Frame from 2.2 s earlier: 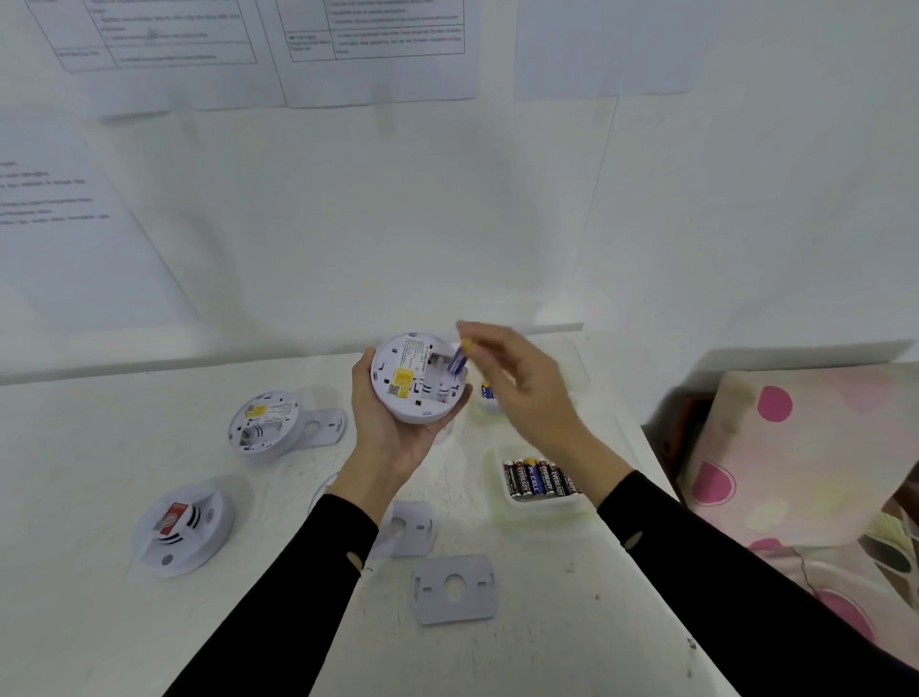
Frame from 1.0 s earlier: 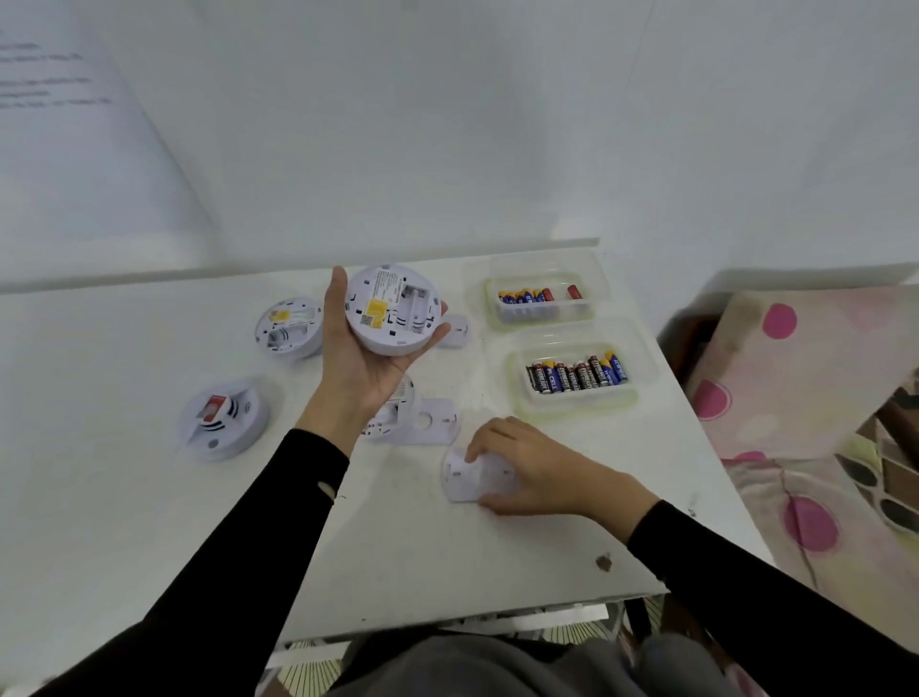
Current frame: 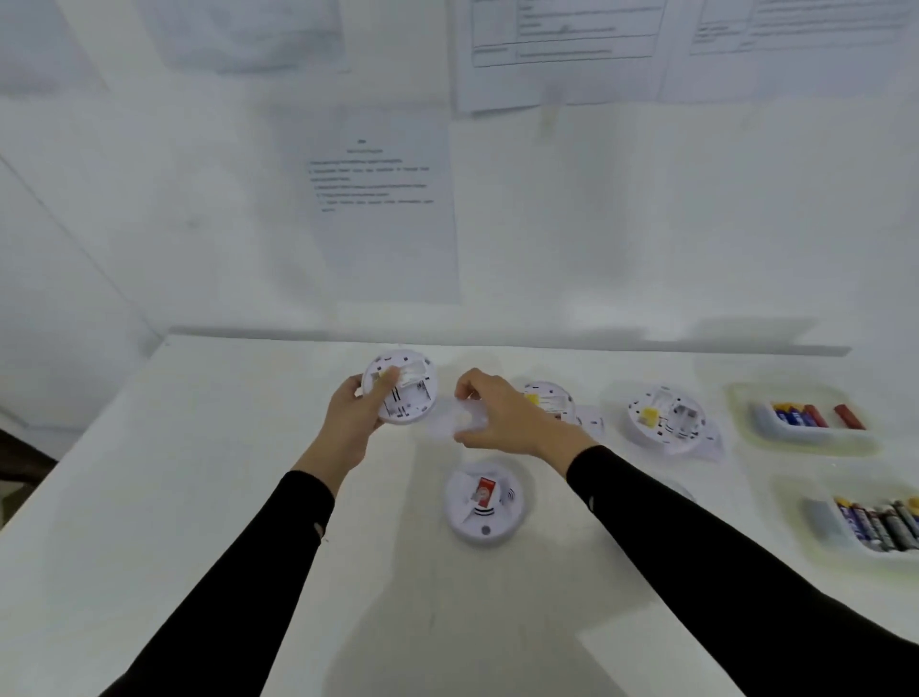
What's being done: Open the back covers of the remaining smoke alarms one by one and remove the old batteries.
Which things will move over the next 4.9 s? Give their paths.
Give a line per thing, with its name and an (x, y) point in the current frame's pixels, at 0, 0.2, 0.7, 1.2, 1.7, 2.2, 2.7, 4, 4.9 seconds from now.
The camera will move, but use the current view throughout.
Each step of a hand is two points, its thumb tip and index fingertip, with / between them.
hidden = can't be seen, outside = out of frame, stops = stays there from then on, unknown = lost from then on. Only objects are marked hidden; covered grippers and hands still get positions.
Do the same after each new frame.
white round smoke alarm: (401, 385) (410, 406) (424, 408) stops
white round smoke alarm: (484, 500) (484, 500) (484, 500) (485, 490) (578, 454) (708, 443) (716, 438) (802, 446) (766, 408)
white plastic back cover: hidden hidden hidden hidden (605, 460) (730, 448) (841, 489) (816, 634) (816, 634)
black AA battery: hidden hidden hidden hidden hidden hidden hidden (857, 468) (830, 420)
black AA battery: hidden hidden hidden hidden hidden hidden hidden (843, 460) (801, 412)
left hand: (395, 372)/(390, 381) (406, 392)/(402, 398) (419, 390)/(412, 402) (507, 463)/(497, 425) (562, 391)/(608, 406) (696, 380)/(735, 390) (707, 390)/(760, 402) (816, 401)/(840, 404) (762, 364)/(796, 366)
right hand: (461, 438)/(461, 401) (451, 433)/(454, 401) (457, 460)/(469, 438) (475, 532)/(489, 449) (572, 497)/(589, 408) (743, 486)/(734, 406) (844, 536)/(842, 455) (863, 442)/(850, 441) (836, 391)/(833, 389)

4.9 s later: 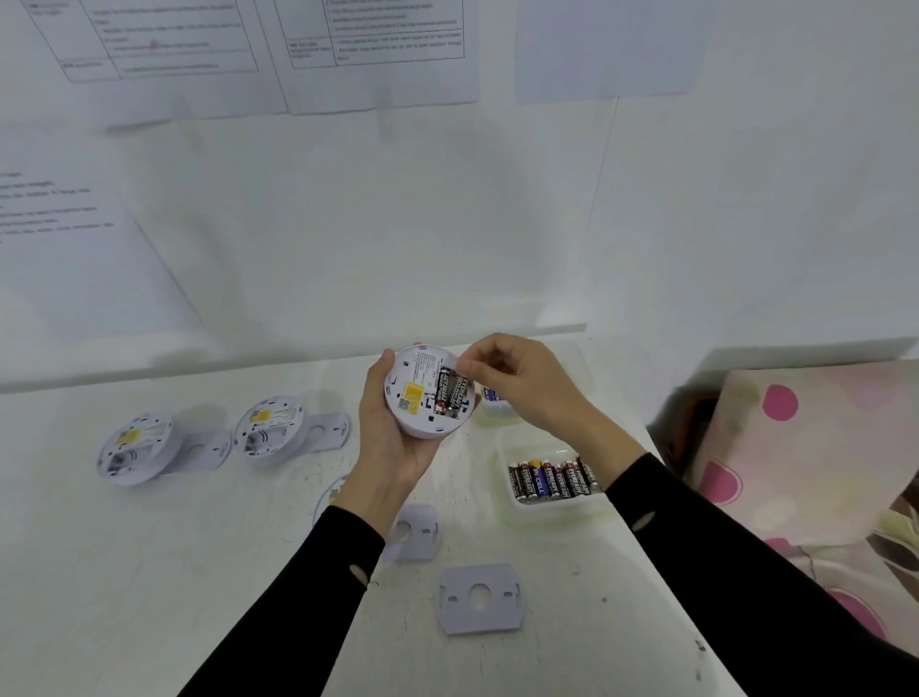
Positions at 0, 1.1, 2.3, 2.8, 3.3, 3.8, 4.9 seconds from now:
white round smoke alarm: (429, 391) (428, 389) (425, 388) (394, 411) (314, 464) (138, 553) (115, 562)
white plastic back cover: (481, 598) (481, 598) (481, 598) (481, 598) (434, 627) (217, 596) (207, 557)
black AA battery: (444, 391) (442, 390) (515, 385) hidden hidden hidden hidden
left hand: (401, 351)/(436, 348) (402, 349)/(434, 346) (417, 371)/(434, 352) (383, 401)/(400, 389) (299, 450)/(322, 438) (112, 527)/(130, 521) (326, 575)/(312, 479)
right hand: (457, 367)/(460, 365) (450, 415)/(436, 360) (509, 372)/(517, 373) (465, 501)/(456, 459) (421, 665)/(417, 599) (178, 636)/(197, 562) (392, 522)/(396, 480)

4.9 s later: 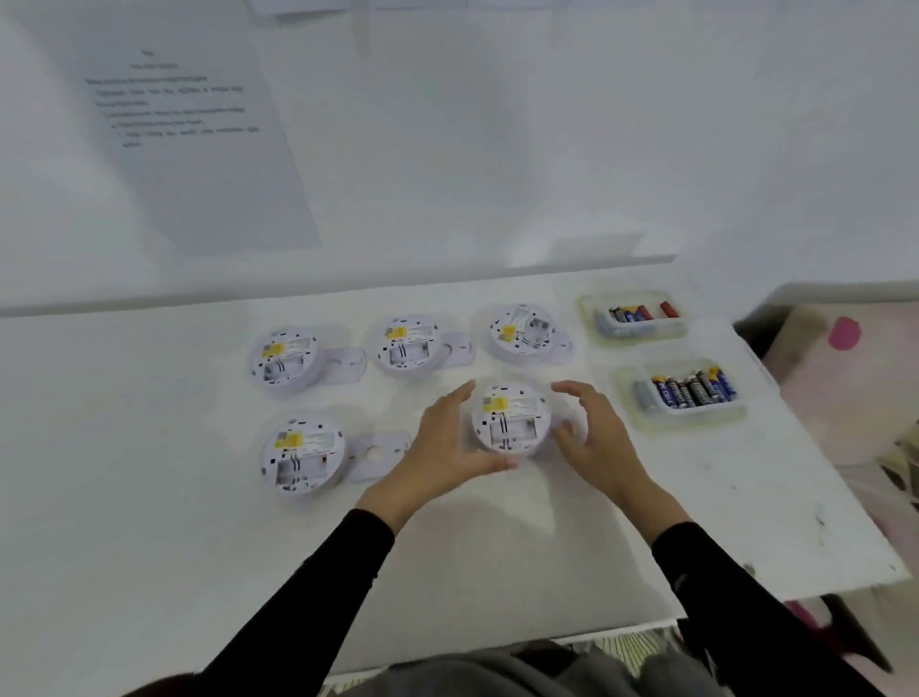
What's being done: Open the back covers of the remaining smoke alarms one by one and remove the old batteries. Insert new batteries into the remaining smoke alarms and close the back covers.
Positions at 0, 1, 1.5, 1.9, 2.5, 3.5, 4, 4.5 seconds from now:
white round smoke alarm: (510, 417) (574, 380) (593, 361) (607, 341) (609, 340) (601, 349) (611, 350) (614, 349)
white plastic back cover: (566, 418) (592, 433) stops
black AA battery: hidden (654, 387) (676, 358) (644, 356) (623, 362) (609, 371) (619, 373) (625, 366)
black AA battery: hidden hidden hidden hidden hidden (661, 382) (644, 349) (620, 355)
left hand: (516, 462)/(473, 385) (615, 423)/(552, 343) (568, 340)/(572, 324) (575, 324)/(583, 303) (572, 318)/(585, 299) (568, 324)/(582, 311) (584, 322)/(592, 311) (614, 333)/(589, 313)
right hand: (559, 421)/(555, 386) (661, 375)/(642, 379) (681, 347)/(690, 340) (652, 349)/(655, 338) (644, 350)/(638, 351) (651, 394)/(643, 374) (644, 341)/(637, 328) (646, 341)/(636, 313)

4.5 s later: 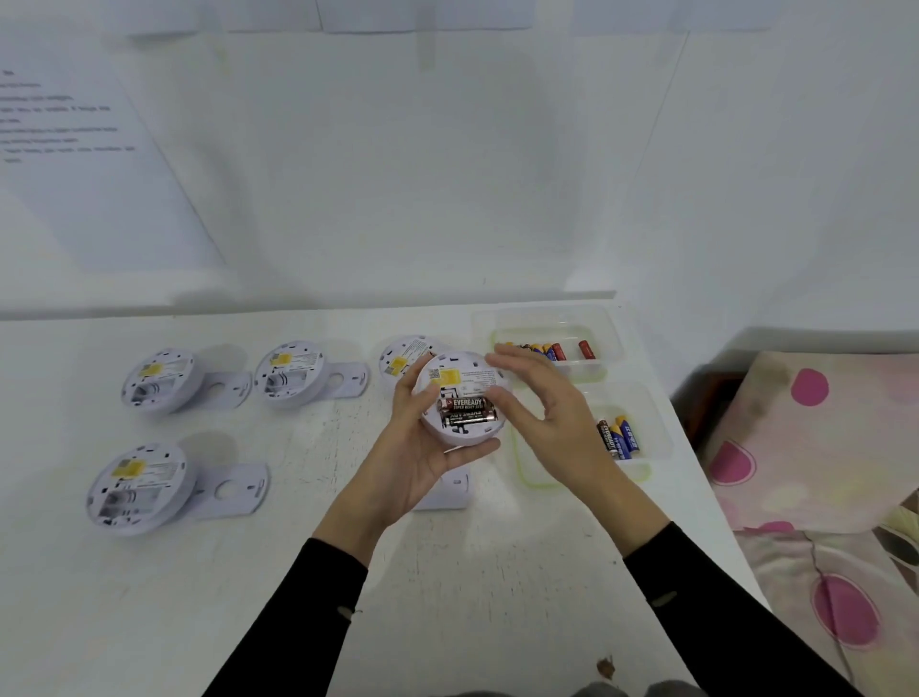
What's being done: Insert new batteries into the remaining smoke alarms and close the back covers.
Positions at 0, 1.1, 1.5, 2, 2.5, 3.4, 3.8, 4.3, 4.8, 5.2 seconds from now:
white round smoke alarm: (462, 397) (365, 404) (351, 403) (391, 381) (383, 382) (385, 383) (388, 378) (389, 378) (391, 376) (392, 384)
white plastic back cover: (445, 487) (428, 485) (434, 421) (386, 383) (383, 382) (386, 382) (388, 377) (391, 377) (394, 375) (395, 382)
black AA battery: (470, 417) (374, 425) (366, 422) hidden hidden hidden hidden hidden hidden hidden
black AA battery: (465, 404) (370, 412) (359, 410) hidden hidden hidden hidden hidden hidden hidden
left hand: (447, 380)/(446, 353) (353, 407)/(340, 369) (299, 394)/(339, 378) (350, 390)/(384, 366) (346, 362)/(375, 354) (350, 346)/(381, 321) (347, 346)/(381, 322) (347, 345)/(382, 321) (349, 344)/(384, 321) (352, 350)/(389, 329)
right hand: (487, 390)/(484, 357) (430, 508)/(419, 464) (427, 446)/(452, 399) (377, 410)/(401, 357) (376, 413)/(405, 354) (382, 413)/(414, 334) (381, 407)/(415, 341) (375, 410)/(404, 342) (374, 401)/(409, 346) (378, 411)/(410, 353)

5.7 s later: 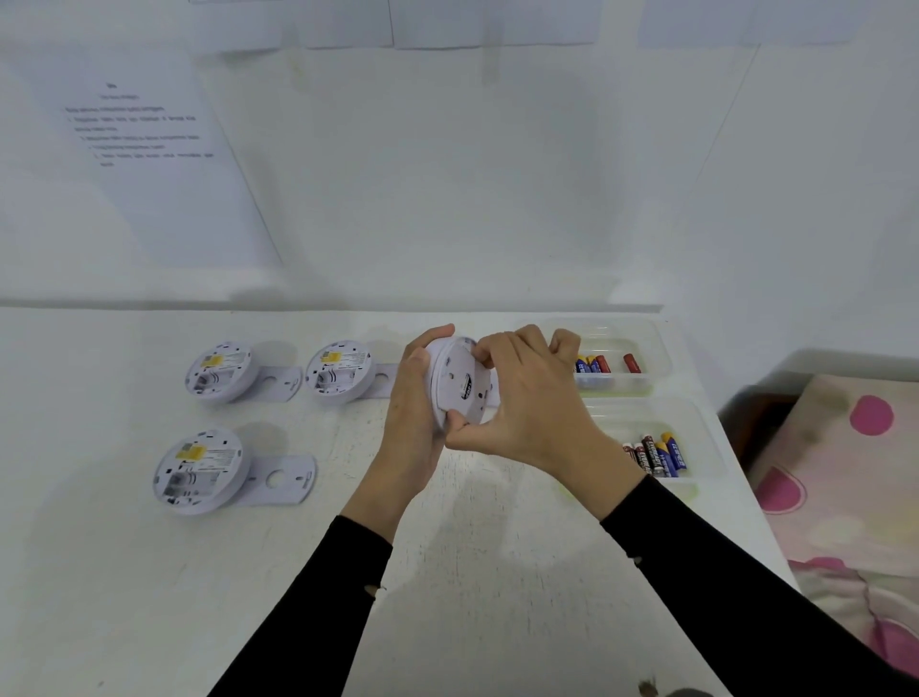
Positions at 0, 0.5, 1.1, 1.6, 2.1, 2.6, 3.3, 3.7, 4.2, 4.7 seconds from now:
white round smoke alarm: (201, 470) (201, 470) (201, 470) (201, 470) (201, 470) (201, 469) (371, 416) (478, 414) (522, 399) (524, 386)
white round smoke alarm: (452, 384) (449, 385) (433, 438) (441, 467) (431, 468) stops
white plastic back cover: (279, 480) (279, 480) (279, 480) (279, 480) (279, 480) (268, 488) (486, 523) (535, 547) (546, 541) (546, 541)
blue and yellow AA battery: (593, 457) (593, 457) (593, 457) (593, 457) (593, 457) (593, 457) (593, 457) (593, 457) (598, 458) (599, 392)
left hand: (429, 348)/(457, 332) (427, 354)/(452, 336) (463, 480)/(413, 389) (463, 503)/(424, 415) (263, 469)/(244, 432) (228, 499)/(189, 447) (404, 458)/(354, 380) (446, 383)/(466, 376) (492, 376)/(503, 365) (489, 370)/(524, 364)
right hand: (446, 412)/(481, 364) (443, 418)/(481, 373) (497, 402)/(469, 412) (496, 435)/(471, 445) (330, 470)/(308, 457) (260, 515)/(265, 464) (478, 552)/(481, 494) (534, 562)/(526, 518) (586, 447)/(587, 432) (606, 381)/(622, 380)

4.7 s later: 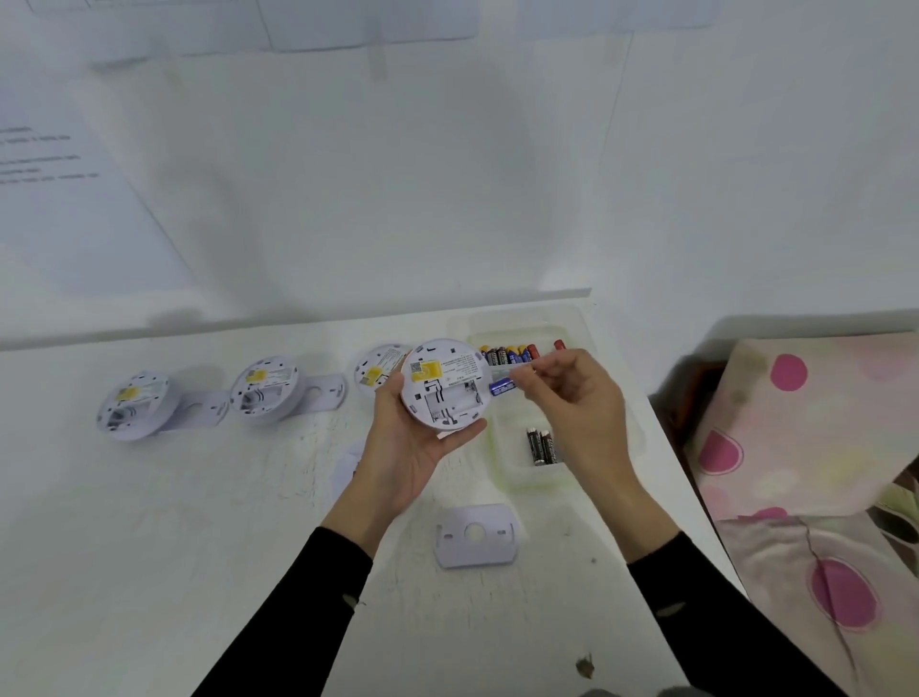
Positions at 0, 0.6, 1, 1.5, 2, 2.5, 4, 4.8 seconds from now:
white round smoke alarm: (445, 384) (456, 373) (461, 377) (467, 381) (465, 380) (472, 380) (473, 388) (394, 400)
white plastic back cover: (475, 535) (475, 535) (475, 535) (475, 535) (475, 535) (475, 535) (475, 535) (470, 500)
blue and yellow AA battery: (507, 382) (461, 400) (463, 402) (470, 407) (470, 404) (475, 406) (483, 411) (408, 423)
blue and yellow AA battery: (601, 431) (601, 431) (601, 431) (601, 431) (596, 426) (480, 387) (483, 397) (403, 410)
left hand: (406, 371)/(445, 361) (415, 359)/(449, 347) (423, 357)/(452, 342) (427, 364)/(462, 356) (428, 362)/(461, 355) (438, 362)/(479, 357) (462, 388)/(454, 351) (382, 388)/(387, 381)
right hand: (515, 370)/(530, 368) (486, 390)/(491, 390) (493, 401)/(489, 400) (591, 420)/(577, 404) (593, 435)/(586, 417) (494, 382)/(497, 374) (527, 385)/(514, 351) (457, 527)/(462, 473)

